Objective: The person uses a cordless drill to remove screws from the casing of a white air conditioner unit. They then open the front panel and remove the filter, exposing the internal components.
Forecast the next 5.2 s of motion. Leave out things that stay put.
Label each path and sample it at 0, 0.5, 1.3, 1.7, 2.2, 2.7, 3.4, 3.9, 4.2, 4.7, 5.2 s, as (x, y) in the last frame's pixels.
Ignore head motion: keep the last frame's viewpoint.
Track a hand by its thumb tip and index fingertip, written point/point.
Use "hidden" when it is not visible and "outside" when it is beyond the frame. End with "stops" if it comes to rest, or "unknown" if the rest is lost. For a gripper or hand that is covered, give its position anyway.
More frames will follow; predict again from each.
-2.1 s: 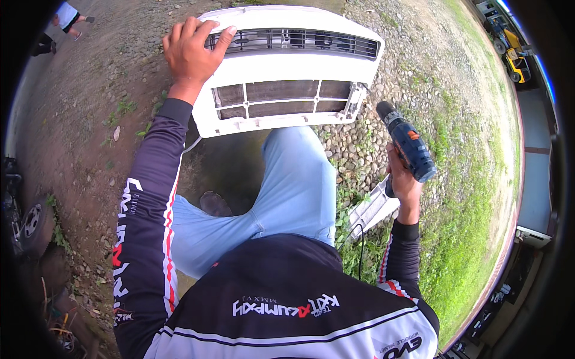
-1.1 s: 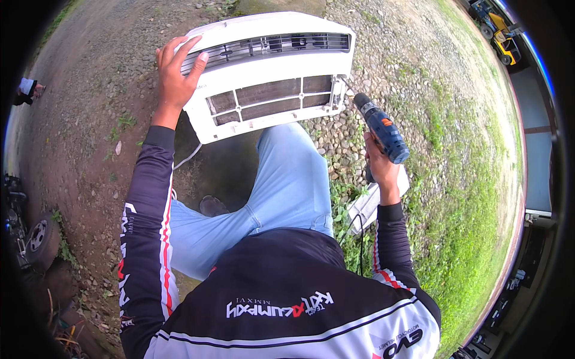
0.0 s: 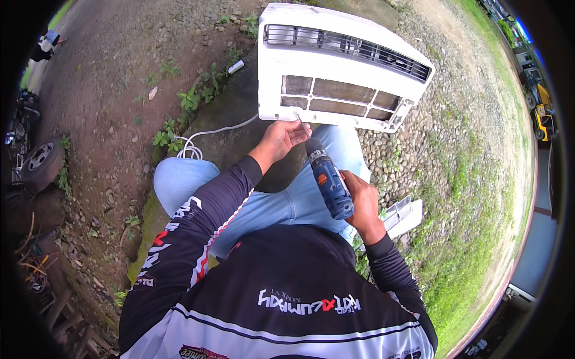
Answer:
blue cordless drill: (330, 182) (320, 178) (306, 176) (299, 175) (304, 170) (303, 173) (310, 174) (333, 200) (419, 180) (429, 159) (431, 184)
left hand: (296, 119)/(304, 121) (293, 116)/(298, 116) (290, 108)/(291, 113) (288, 104)/(288, 107) (288, 103)/(288, 108) (287, 103)/(289, 108) (285, 108)/(289, 109) (286, 120)/(292, 120) (280, 123)/(286, 123) (270, 122)/(276, 122) (292, 123)/(304, 132)
right hand: (337, 192)/(340, 174) (331, 187)/(332, 171) (324, 180)/(324, 174) (316, 178)/(319, 172) (320, 178)/(322, 168) (321, 177)/(323, 173) (328, 180)/(328, 173) (347, 205)/(348, 189) (405, 191)/(411, 180) (417, 165)/(420, 156) (414, 189)/(419, 180)

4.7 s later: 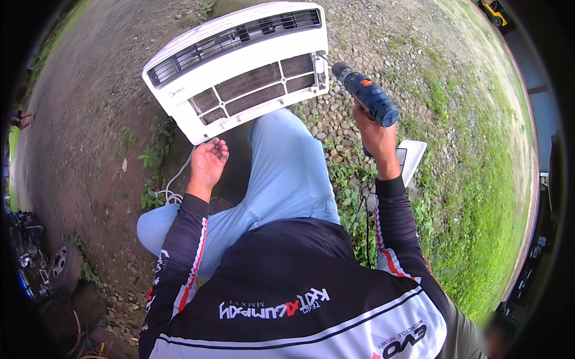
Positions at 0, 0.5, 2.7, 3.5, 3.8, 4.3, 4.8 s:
blue cordless drill: (367, 95) (384, 121) hidden hidden hidden hidden (329, 153)
white air conditioner front panel: (243, 66) (243, 66) (243, 66) (232, 54) (210, 65) (232, 60) (246, 68)
left hand: (211, 144)/(216, 141) (226, 136)/(241, 137) (138, 149)/(127, 143) (209, 115)/(189, 107) (203, 113)/(183, 109) (199, 116)/(171, 103) (197, 118)/(173, 112)
right hand: (358, 108)/(357, 98) (364, 135)/(366, 123) (341, 166)/(342, 166) (187, 116)/(188, 109) (188, 104)/(182, 104) (172, 122)/(160, 120) (318, 80)/(324, 72)

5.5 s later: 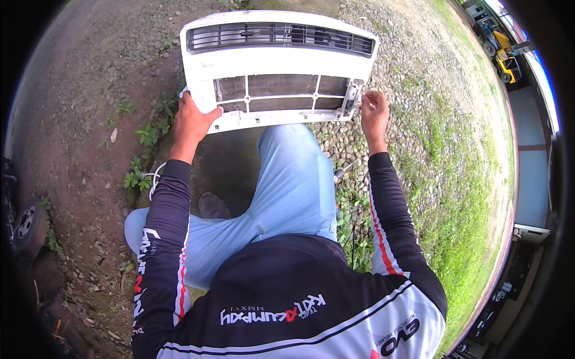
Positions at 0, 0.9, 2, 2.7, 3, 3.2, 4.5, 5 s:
right hand: (360, 96)/(363, 91) (349, 107)/(358, 102) (349, 107)/(353, 102) (350, 112)/(346, 103) (355, 114)/(348, 106) (354, 113)/(349, 105) (351, 115)/(355, 117) (366, 120)/(353, 112)

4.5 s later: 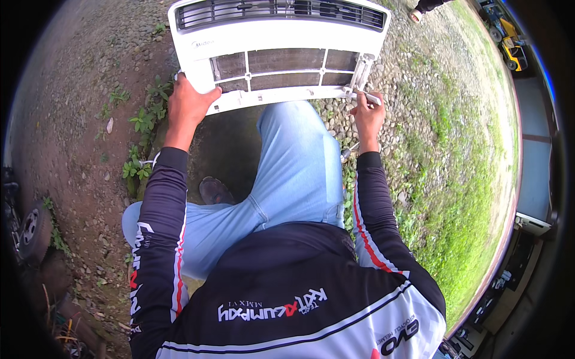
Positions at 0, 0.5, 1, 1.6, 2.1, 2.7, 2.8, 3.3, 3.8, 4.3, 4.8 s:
white air conditioner front panel: (283, 46) (282, 45) (282, 46) (284, 45) (283, 43) (284, 43) (283, 43) (279, 44) (277, 41) (263, 38) (259, 38)
left hand: (217, 90)/(188, 77) (216, 89)/(187, 75) (218, 88)/(187, 75) (222, 89)/(185, 74) (217, 87)/(184, 74) (219, 86)/(185, 72) (219, 86)/(185, 73) (209, 89)/(189, 73) (206, 86)/(187, 71) (190, 51)/(190, 64) (185, 44)/(184, 66)
right hand: (359, 92)/(363, 94) (376, 98)/(361, 90) (350, 73)/(363, 67) (352, 67)/(366, 66) (351, 71)/(358, 67) (352, 70)/(359, 65) (351, 69)/(354, 64) (355, 69)/(357, 62) (356, 36)/(366, 34) outside outside

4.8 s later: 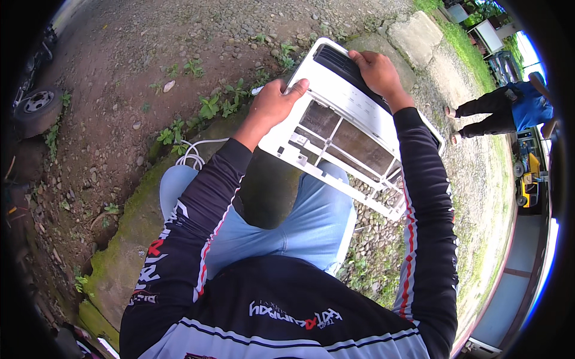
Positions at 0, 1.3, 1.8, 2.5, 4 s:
white air conditioner front panel: (355, 118) (376, 140) (371, 135) (352, 129) (350, 150)
left hand: (306, 86)/(286, 97) (441, 142)/(424, 124) (437, 143)/(426, 122) (286, 108)/(292, 112) (293, 72)/(278, 86)
right hand: (349, 53)/(357, 62) (419, 170)/(402, 167) (412, 164)/(400, 164) (409, 173)/(399, 170) (428, 179)/(412, 170)

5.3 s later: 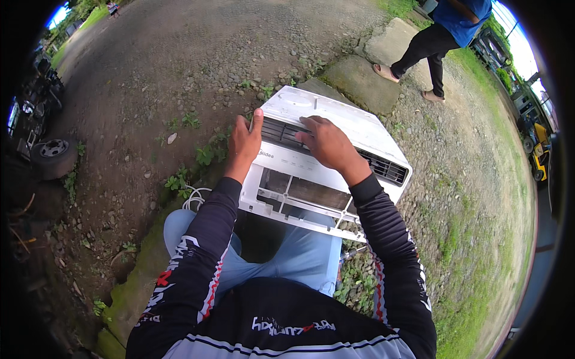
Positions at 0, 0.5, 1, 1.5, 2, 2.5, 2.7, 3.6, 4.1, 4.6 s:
white air conditioner front panel: (320, 176) (314, 172) (318, 170) (324, 172) (328, 172) (333, 174) (333, 176) (326, 176) (322, 173) (328, 173)
left hand: (260, 111)/(249, 127) (256, 129)/(257, 144) (254, 117)/(255, 145) (255, 113)/(252, 136) (322, 117)/(305, 117) (414, 165)/(401, 156) (416, 164)/(402, 154) (337, 125)/(334, 121) (259, 114)/(253, 127) (260, 112)/(258, 115)
right hand: (307, 130)/(308, 123) (303, 126)/(299, 119) (308, 116)/(297, 111) (390, 124)/(394, 126) (404, 181)/(387, 188) (398, 178)/(385, 190) (399, 178)/(384, 192) (398, 180)/(383, 188) (406, 181)/(392, 182) (411, 153)/(392, 154)

